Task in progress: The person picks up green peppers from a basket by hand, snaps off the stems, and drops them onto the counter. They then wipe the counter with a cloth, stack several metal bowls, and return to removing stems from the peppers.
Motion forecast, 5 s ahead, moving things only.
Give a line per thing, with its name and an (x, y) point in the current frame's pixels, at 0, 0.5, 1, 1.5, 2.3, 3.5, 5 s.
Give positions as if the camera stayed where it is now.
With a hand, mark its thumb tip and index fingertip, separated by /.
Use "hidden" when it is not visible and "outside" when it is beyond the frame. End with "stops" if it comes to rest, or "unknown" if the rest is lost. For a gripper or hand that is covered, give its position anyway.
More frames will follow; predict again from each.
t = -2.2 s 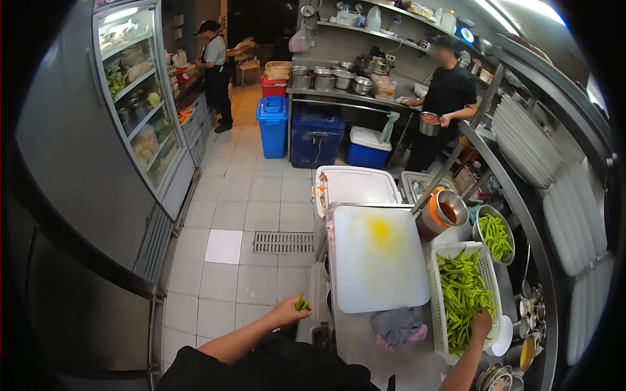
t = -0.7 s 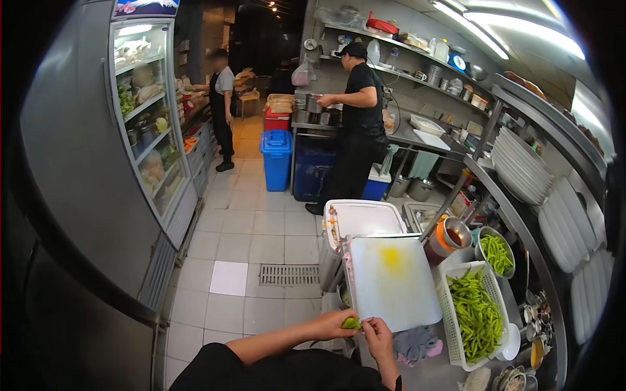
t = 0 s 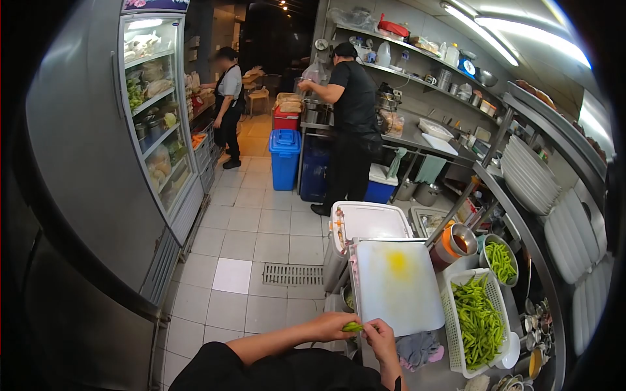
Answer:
bunch of green peppers: (352, 327) (352, 326) (349, 320) (359, 321) (486, 273) hidden hidden
handful of pepper stems: hidden hidden (368, 332) (378, 357) hidden hidden hidden
left hand: (353, 334)/(359, 322) (355, 331)/(359, 321) (353, 326)/(357, 315) (372, 312)/(372, 309) (497, 269)/(495, 268) (493, 268)/(492, 267) (494, 320)/(494, 312)
right hand: (365, 323)/(365, 325) (368, 321)/(367, 323) (372, 319)/(367, 321) (381, 341)/(376, 344) (411, 382)/(406, 384) (414, 385)/(411, 386) (416, 383)/(412, 385)

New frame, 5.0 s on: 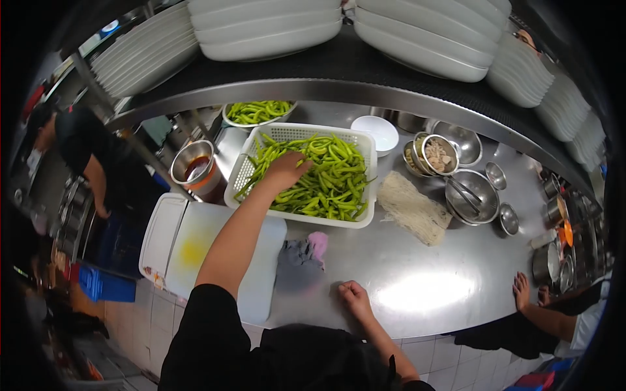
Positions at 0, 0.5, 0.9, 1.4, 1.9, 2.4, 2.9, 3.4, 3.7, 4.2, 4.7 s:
bunch of green peppers: hidden hidden hidden hidden hidden (334, 145) (336, 161) (304, 185) (222, 286) (227, 304) (220, 312)
left hand: (309, 161)/(301, 154) (238, 286)/(227, 279) stops
right hand: (340, 285)/(341, 288) (332, 186)/(338, 182) (332, 189)/(338, 182) (350, 165)/(356, 172) (350, 147)/(350, 157) (357, 140)/(351, 149) (341, 145)/(338, 153) (310, 176)/(311, 179) (243, 306)/(243, 302) (245, 319)/(246, 313) (249, 316)/(243, 313)

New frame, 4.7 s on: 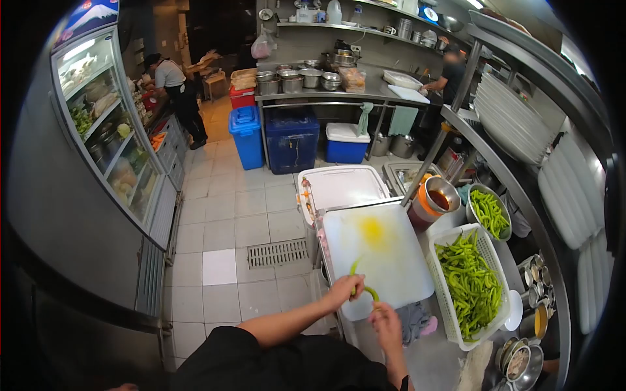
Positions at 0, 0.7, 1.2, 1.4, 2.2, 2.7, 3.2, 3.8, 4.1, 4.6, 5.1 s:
bunch of green peppers: (360, 285) (340, 257) (359, 278) (365, 283) (393, 286) (409, 335) (421, 296) (401, 265) (401, 265) (441, 270) (435, 308)
left hand: (360, 274)/(355, 291) (339, 257)/(344, 266) (368, 277)/(370, 290) (371, 284)/(373, 294) (406, 296)/(398, 299) (402, 334)/(415, 330) (420, 305)/(420, 303) (405, 268)/(403, 269) (405, 268)/(403, 270) (444, 275)/(446, 274) (434, 313)/(436, 305)
right hand: (375, 312)/(373, 305) (371, 284)/(368, 288) (361, 303)/(362, 300) (377, 311)/(374, 303) (471, 299)/(468, 299) (424, 330)/(418, 332) (444, 329)/(443, 324) (487, 301)/(486, 302) (469, 301)/(475, 302) (476, 297)/(473, 298) (445, 308)/(441, 312)

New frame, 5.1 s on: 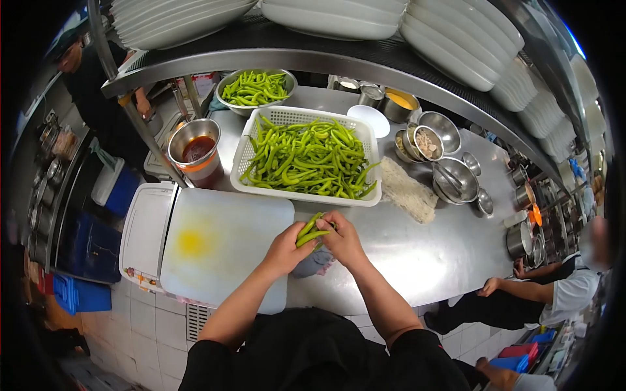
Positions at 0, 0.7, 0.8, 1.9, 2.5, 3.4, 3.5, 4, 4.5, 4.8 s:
bunch of green peppers: (310, 233) (271, 247) (270, 250) (260, 236) (276, 235) (295, 232) (295, 236) (290, 225) hidden hidden
handful of pepper stems: hidden hidden hidden (346, 186) (339, 204) (327, 233) (324, 236) (337, 244) hidden hidden
left hand: (316, 239)/(308, 230) (271, 241)/(275, 235) (269, 243)/(274, 237) (266, 237)/(265, 230) (276, 225)/(275, 222) (305, 241)/(293, 223) (300, 246)/(291, 227) (303, 234)/(294, 219) (266, 83)/(265, 87) (254, 79)/(255, 82)
right hand: (318, 220)/(320, 224) (334, 151)/(340, 150) (332, 148)/(339, 147) (343, 167)/(341, 172) (354, 165)/(359, 166) (312, 231)/(316, 229) (308, 235)/(312, 234) (332, 226)/(330, 232) (349, 254)/(349, 259) (350, 255)/(349, 261)

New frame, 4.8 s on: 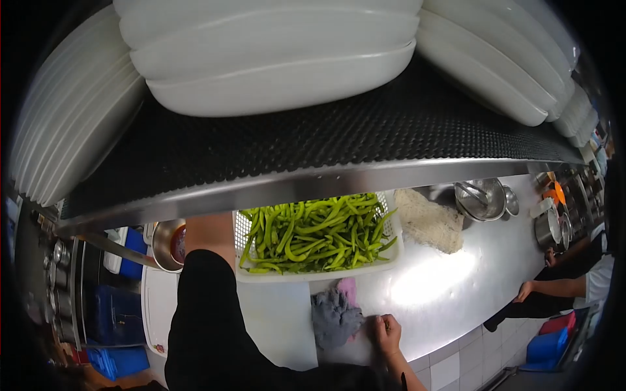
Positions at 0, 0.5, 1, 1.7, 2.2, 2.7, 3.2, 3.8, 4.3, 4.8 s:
bunch of green peppers: hidden hidden hidden (365, 341) (406, 339) (359, 223) (381, 303) (393, 304) (351, 224) (367, 299)
handful of pepper stems: hidden hidden hidden (382, 339) (422, 342) (409, 348) (418, 304) (426, 326) (428, 334) (410, 299)
left hand: (225, 130)/(228, 133) (298, 184)/(295, 181) (312, 192)/(312, 185) (376, 344)/(370, 321) (424, 350)/(424, 317) (358, 225)/(362, 216) (392, 306)/(385, 296) (394, 308)/(390, 300) (356, 230)/(350, 221) (368, 307)/(356, 296)
right hand: (378, 316)/(378, 320) (381, 314)/(380, 321) (381, 313)/(379, 319) (367, 341)/(368, 336) (421, 325)/(415, 329) (408, 336)/(407, 335) (406, 302)/(404, 302) (426, 309)/(419, 313) (428, 318)/(426, 320) (402, 290)/(395, 290)

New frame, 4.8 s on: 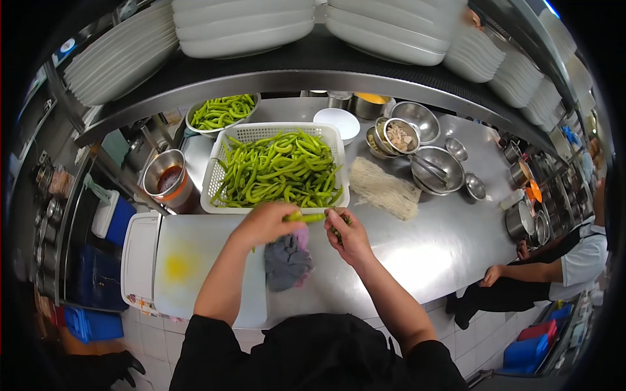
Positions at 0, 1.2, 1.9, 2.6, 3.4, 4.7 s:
bunch of green peppers: (301, 217) (308, 172) (291, 171) (269, 212) (320, 225) (277, 184)
handful of pepper stems: (341, 225) (362, 252) (359, 227) (310, 171) (347, 218) (347, 259)
left hand: (301, 223)/(293, 215) (310, 177)/(310, 165) (306, 170)/(300, 172) (279, 204)/(282, 205) (320, 222)/(324, 203) (281, 191)/(274, 177)
right hand: (333, 212)/(328, 215) (360, 236)/(354, 236) (345, 222)/(342, 223) (300, 168)/(303, 162) (330, 216)/(334, 208) (341, 245)/(337, 243)

